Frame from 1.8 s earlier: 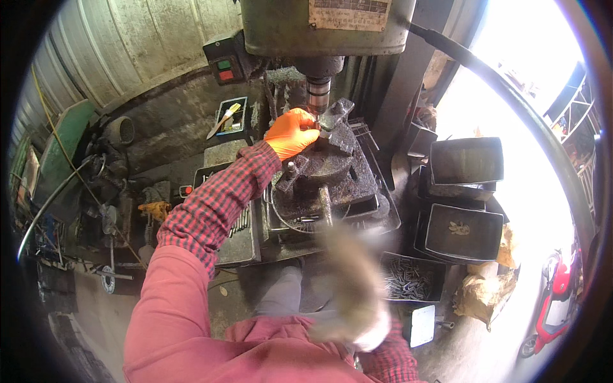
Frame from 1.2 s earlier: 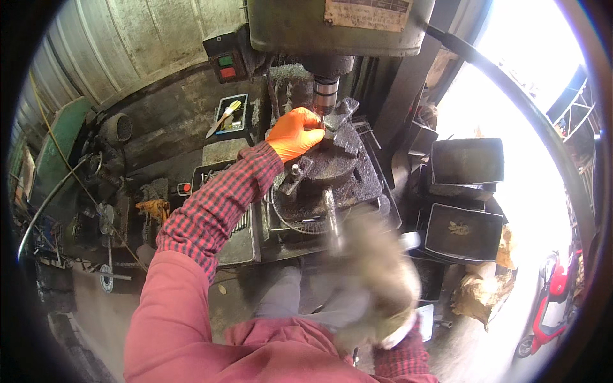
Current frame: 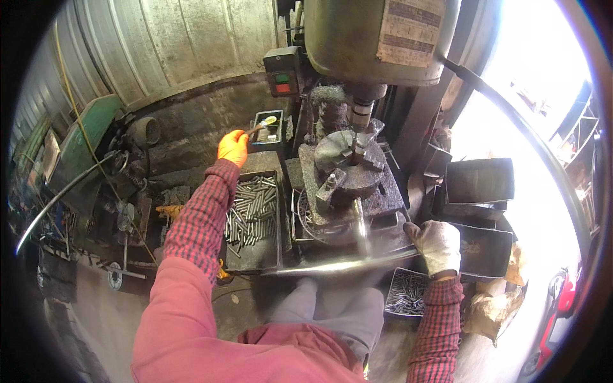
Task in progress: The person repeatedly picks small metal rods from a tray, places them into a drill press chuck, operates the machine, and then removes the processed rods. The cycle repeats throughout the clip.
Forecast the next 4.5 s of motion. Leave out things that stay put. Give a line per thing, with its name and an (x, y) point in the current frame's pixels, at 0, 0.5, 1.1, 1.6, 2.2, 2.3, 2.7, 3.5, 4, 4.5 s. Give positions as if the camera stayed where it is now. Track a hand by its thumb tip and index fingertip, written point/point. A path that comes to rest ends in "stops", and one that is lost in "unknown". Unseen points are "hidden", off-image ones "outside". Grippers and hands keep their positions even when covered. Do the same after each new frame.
small wooden-handled brush: (259, 126) (331, 137) (263, 124) (262, 131) stops
long drill press feed lever: (541, 148) (541, 148) (538, 175) (535, 192) (526, 199) (522, 197) (518, 207) (513, 217) (505, 215) (503, 208)
left hand: (248, 135)/(245, 133) (306, 141)/(306, 137) (251, 131)/(248, 132) (238, 241)/(242, 239) (236, 335)/(232, 337) (233, 328)/(228, 332) (238, 304)/(235, 306) (232, 321)/(228, 323) stops

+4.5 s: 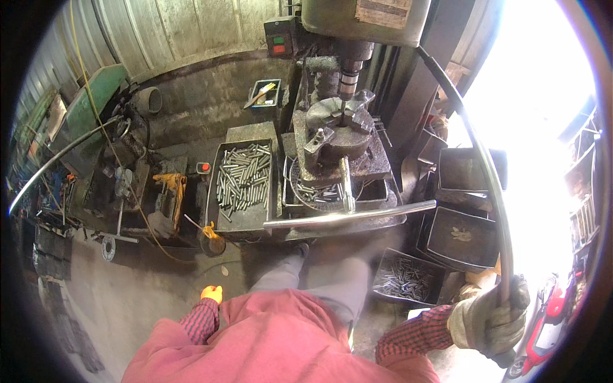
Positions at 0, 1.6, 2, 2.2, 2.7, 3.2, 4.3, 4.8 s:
long drill press feed lever: (487, 168) (505, 147) (509, 147) (514, 147) (529, 152) (544, 158) (553, 157) (551, 155)
oil can with yellow pump top: (213, 238) (213, 238) (213, 238) (213, 238) (213, 238) (210, 234) (304, 130) (284, 144)
left hand: (220, 287)/(216, 289) (224, 291)/(221, 294) (224, 289)/(221, 292) (224, 288)/(221, 291) (224, 282)/(215, 284) (218, 224)/(199, 225) (312, 139)/(290, 138) (288, 153)/(277, 149)
right hand: (521, 329)/(506, 328) (553, 279)/(554, 293) (553, 279)/(557, 293) (562, 267)/(564, 288) unknown

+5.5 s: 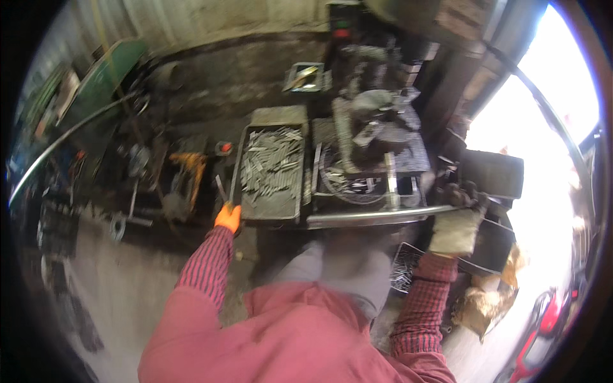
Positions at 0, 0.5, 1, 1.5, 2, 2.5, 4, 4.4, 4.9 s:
steel T-handle chuck wrench: (388, 216) (389, 216) (393, 229) (399, 205) (384, 218) (384, 218) (388, 213) (386, 223) (397, 209)
oil can with yellow pump top: (228, 211) (232, 223) stops
small metal rod: hidden hidden hidden hidden (303, 114) (387, 101) stops
left hand: (237, 208)/(228, 203) (257, 252)/(250, 248) (274, 162)/(263, 161) (269, 173)/(263, 170) (300, 116)/(302, 116) (384, 99)/(384, 101) (388, 110)/(382, 105) (386, 110)/(382, 103) (380, 106)/(376, 100)
right hand: (485, 193)/(470, 189) (491, 190)/(476, 188) (485, 225)/(468, 211) (317, 224)/(318, 201) (402, 230)/(412, 215) (407, 244)/(419, 232) (439, 212)/(436, 197) (351, 219)/(351, 216) (414, 198)/(440, 197)

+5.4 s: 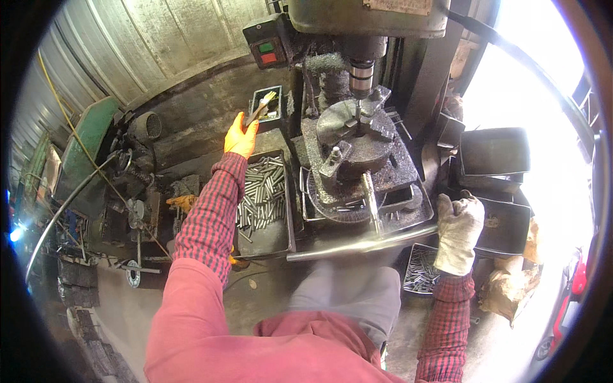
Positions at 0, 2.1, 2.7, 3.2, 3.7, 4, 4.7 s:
long drill press feed lever: (556, 101) hidden (541, 163) (535, 164) (533, 175) (531, 181) (537, 181)
left hand: (252, 121)/(239, 113) (267, 224)/(265, 215) (249, 299)/(248, 303) (246, 295)/(248, 301) (242, 297)/(243, 302) stops

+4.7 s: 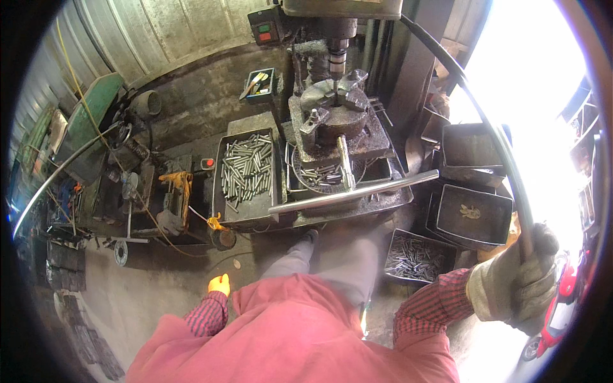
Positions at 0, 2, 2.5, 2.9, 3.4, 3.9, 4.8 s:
long drill press feed lever: (490, 129) hidden hidden (532, 92) stops
left hand: (224, 275)/(225, 280) (227, 211)/(229, 208) (326, 96)/(318, 87) (324, 95)/(314, 81) (246, 117)/(245, 108) (338, 96)/(334, 94) (306, 176)/(303, 171)

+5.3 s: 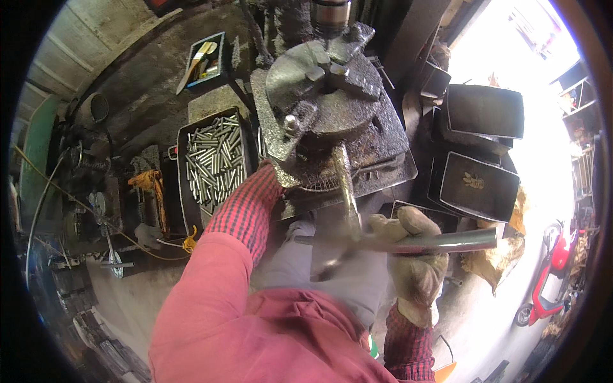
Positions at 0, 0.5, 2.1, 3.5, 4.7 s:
steel T-handle chuck wrench: (369, 244) (366, 237) (381, 271) (355, 224) (357, 222)
small metal rod: hidden (222, 193) (323, 57) (327, 62) (325, 76)
left hand: (304, 150)/(300, 145) (223, 202)/(213, 193) (322, 58)/(321, 58) (330, 69)/(317, 62) (190, 84)/(171, 76)
right hand: (417, 272)/(410, 209) (415, 249)/(409, 198) (455, 338)/(510, 250) (375, 218)/(374, 206) (419, 237)/(395, 231)

